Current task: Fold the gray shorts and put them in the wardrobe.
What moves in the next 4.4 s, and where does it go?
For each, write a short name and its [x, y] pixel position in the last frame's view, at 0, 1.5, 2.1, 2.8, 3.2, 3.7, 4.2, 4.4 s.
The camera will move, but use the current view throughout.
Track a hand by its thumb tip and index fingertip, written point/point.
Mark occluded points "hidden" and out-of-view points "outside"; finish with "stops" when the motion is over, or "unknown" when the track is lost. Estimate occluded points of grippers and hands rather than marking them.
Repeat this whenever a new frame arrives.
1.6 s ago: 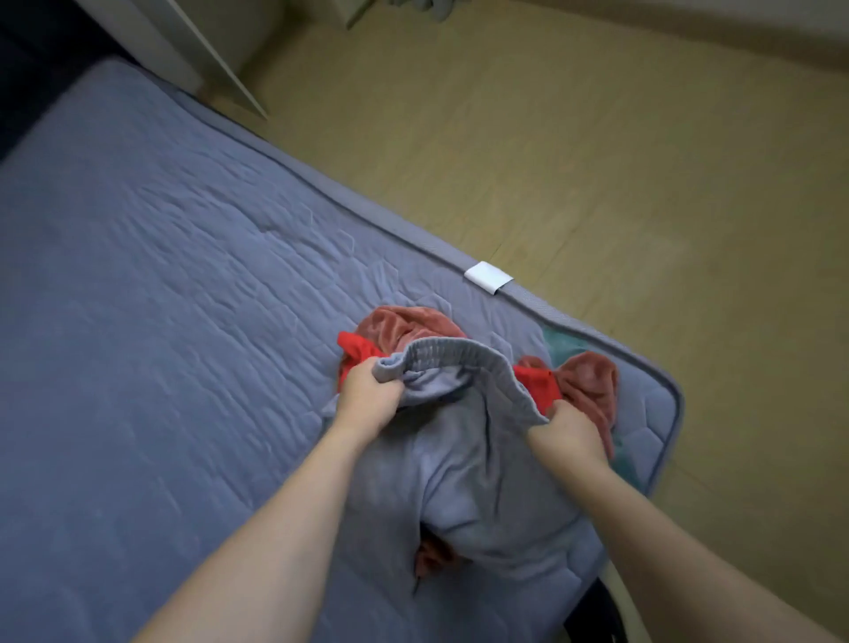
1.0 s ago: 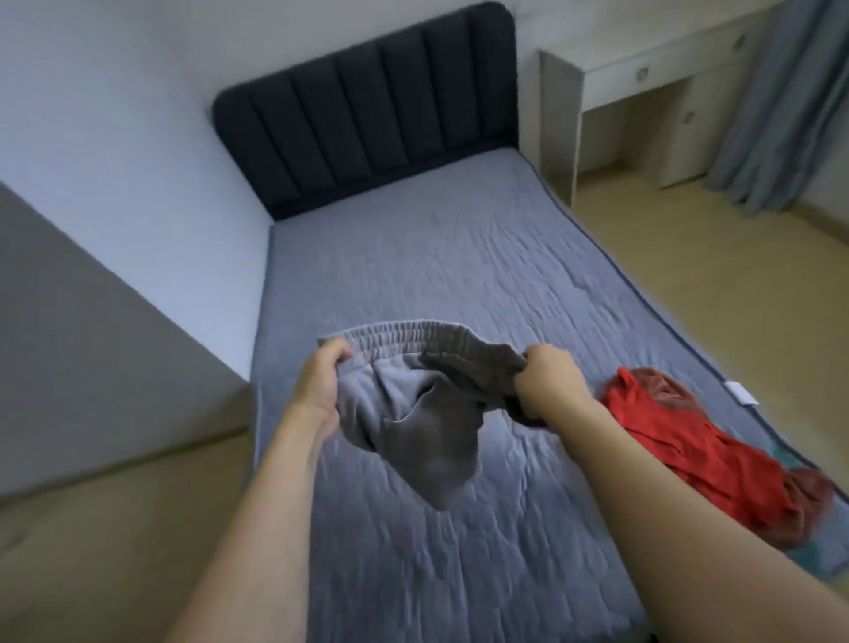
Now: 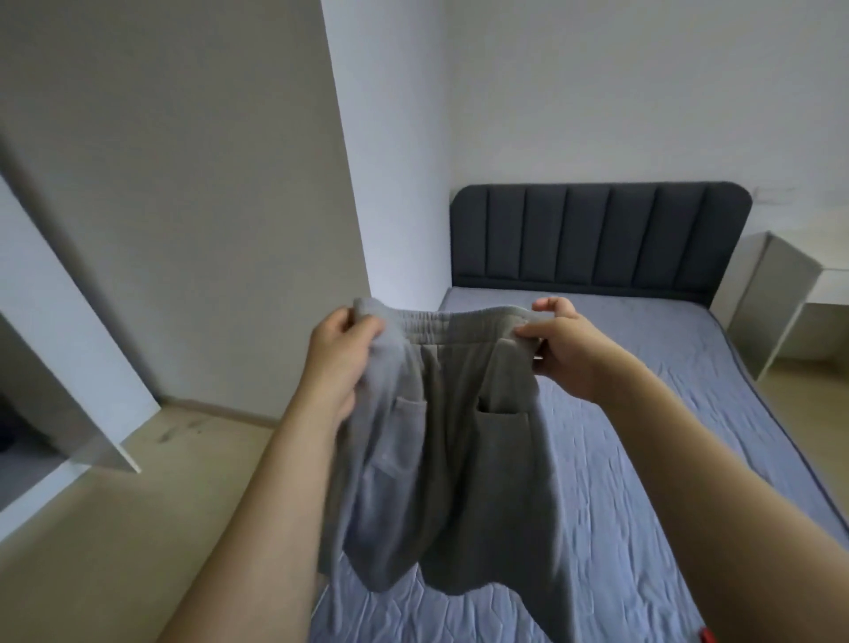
gray shorts: [448, 451] [525, 440] [539, 453] [418, 482] [518, 549] [548, 581] [526, 603] [524, 602]
left hand: [377, 323]/[378, 327] [486, 398]/[465, 350] [496, 396]/[488, 377] [382, 356]/[394, 354] [541, 433]/[548, 438] [548, 592]/[540, 564] [487, 562]/[478, 547] [476, 562]/[472, 560]
right hand: [514, 331]/[522, 307] [555, 306]/[529, 289] [568, 318]/[542, 302] [489, 427]/[483, 414] [598, 495]/[589, 486] [593, 603]/[618, 598] [567, 625]/[587, 605] [551, 629]/[576, 614]

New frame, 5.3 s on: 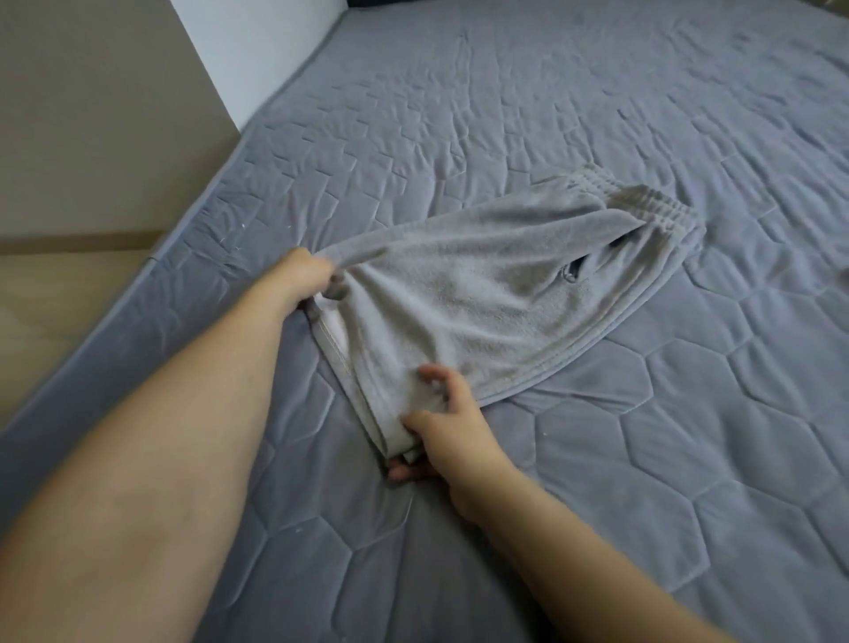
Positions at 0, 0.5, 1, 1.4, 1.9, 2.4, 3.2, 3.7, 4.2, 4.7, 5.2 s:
gray shorts: [484, 298] [578, 235] [586, 259] outside hidden hidden hidden hidden hidden hidden hidden
left hand: [340, 275]/[323, 278] [468, 144]/[495, 128] [529, 160]/[508, 177] outside unknown
right hand: [407, 419]/[408, 376] [661, 252]/[658, 259] [640, 222]/[656, 235] outside unknown

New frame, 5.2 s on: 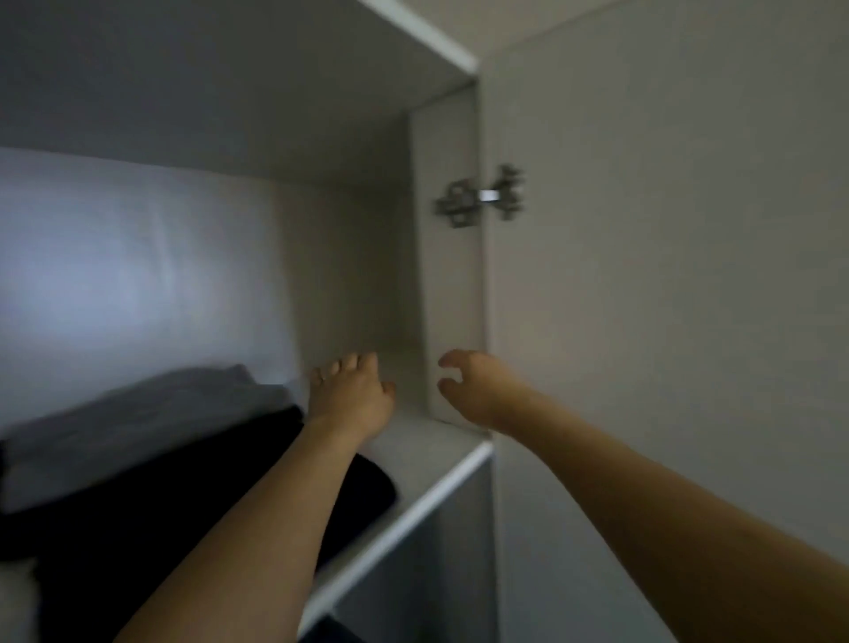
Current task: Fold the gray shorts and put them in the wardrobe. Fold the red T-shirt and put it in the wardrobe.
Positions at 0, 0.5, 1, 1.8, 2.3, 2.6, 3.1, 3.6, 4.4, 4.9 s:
left hand: [387, 380]/[371, 363] outside unknown
right hand: [440, 379]/[440, 358] outside unknown

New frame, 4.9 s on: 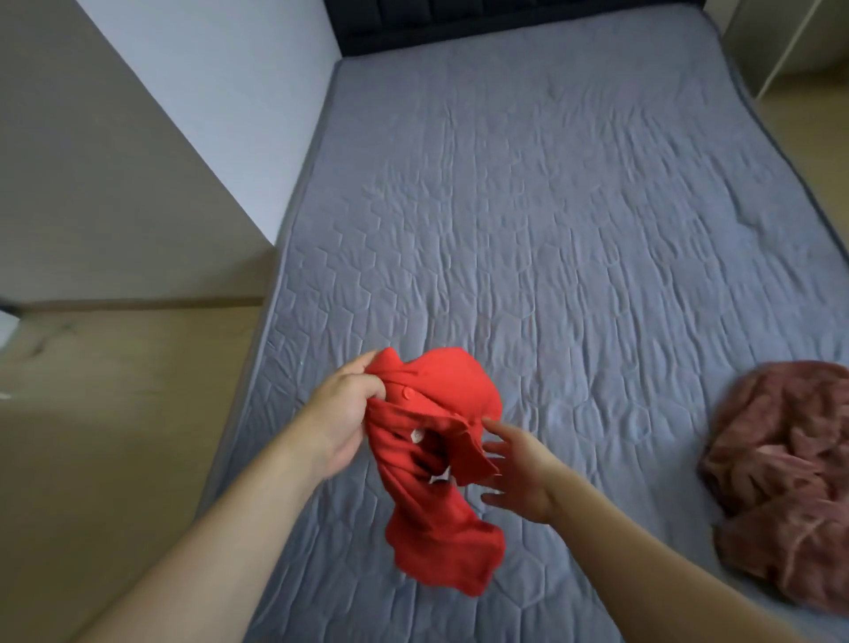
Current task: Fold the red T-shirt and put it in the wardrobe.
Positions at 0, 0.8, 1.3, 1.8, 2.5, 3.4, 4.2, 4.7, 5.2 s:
red polo T-shirt: [431, 457] [438, 530] [432, 514] [382, 405] [519, 436] [483, 425] [517, 409] [507, 411] [501, 445]
left hand: [380, 403]/[408, 367] [420, 475]/[422, 431] [412, 452]/[426, 455] [272, 329]/[249, 319] unknown
right hand: [477, 427]/[468, 450] [489, 478]/[485, 479] [475, 538]/[469, 487] [537, 327]/[549, 328] unknown

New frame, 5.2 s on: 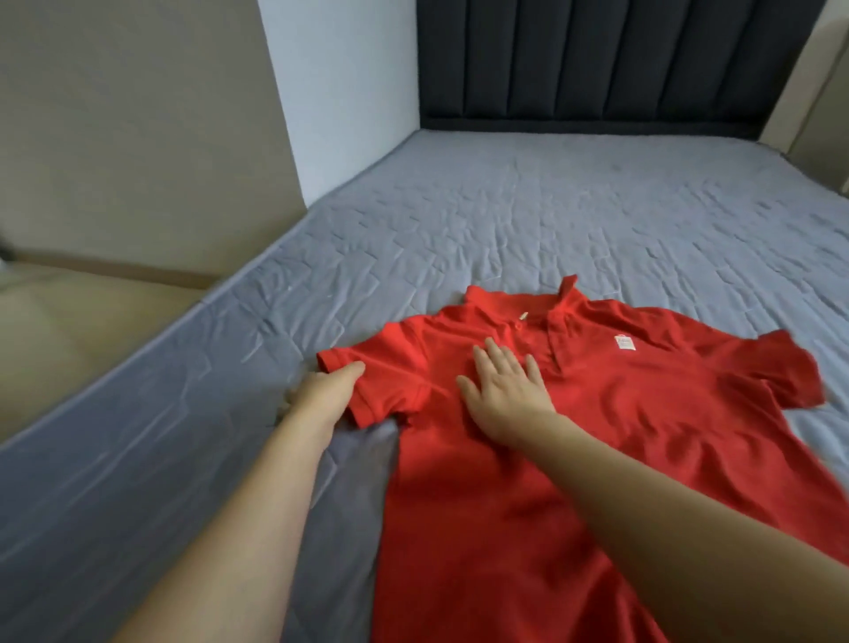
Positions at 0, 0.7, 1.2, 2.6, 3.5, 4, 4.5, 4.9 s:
red polo T-shirt: [557, 477] [543, 435] [529, 419] [569, 468] [541, 444] [540, 468] [536, 470] [554, 472]
left hand: [362, 367]/[335, 387] [501, 324]/[468, 313] [477, 312]/[475, 294] [530, 382]/[522, 379] [483, 348]/[487, 327] [392, 364]/[364, 339] [410, 316]/[409, 305] [511, 380]/[491, 345]
right hand: [460, 377]/[478, 344] [564, 320]/[567, 305] [565, 311]/[565, 300] [633, 400]/[632, 379] [620, 320]/[615, 294] [502, 365]/[508, 328] [548, 365]/[549, 340] [578, 370]/[562, 347]

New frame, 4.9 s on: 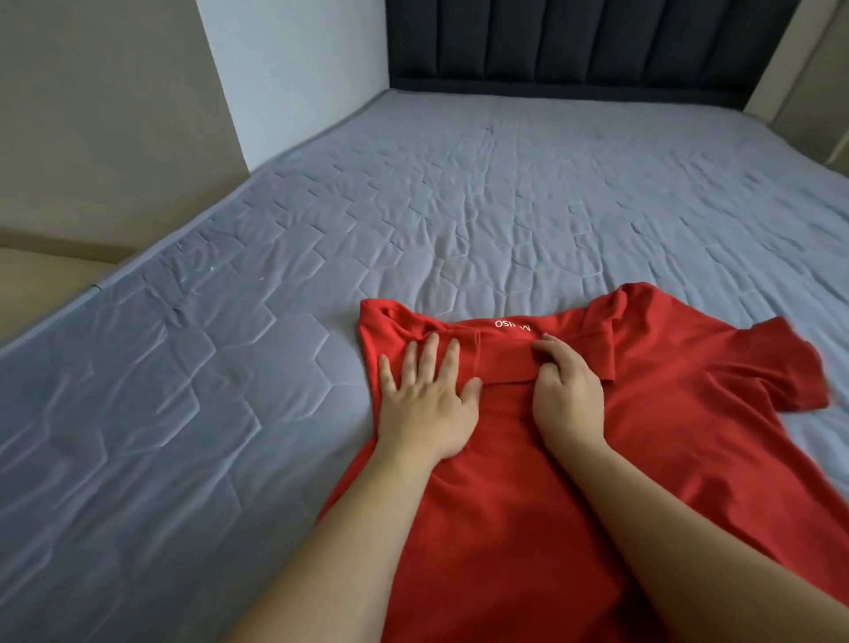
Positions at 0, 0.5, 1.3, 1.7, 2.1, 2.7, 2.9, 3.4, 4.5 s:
red polo T-shirt: [524, 491] [583, 505] [582, 505] [585, 584] outside [562, 546] [542, 554] [550, 527] [508, 411]
left hand: [475, 381]/[453, 337] [570, 351]/[536, 293] [580, 360]/[576, 324] [597, 484]/[604, 435] outside [543, 547]/[515, 537] [532, 543]/[508, 541] [515, 579]/[517, 550] [371, 309]/[358, 321]
right hand: [554, 369]/[537, 340] [803, 390]/outside [640, 409]/[633, 353] [681, 543]/[686, 450] outside [793, 569]/[781, 452] [698, 555]/[697, 427] [748, 400]/[724, 414] [682, 288]/[689, 310]

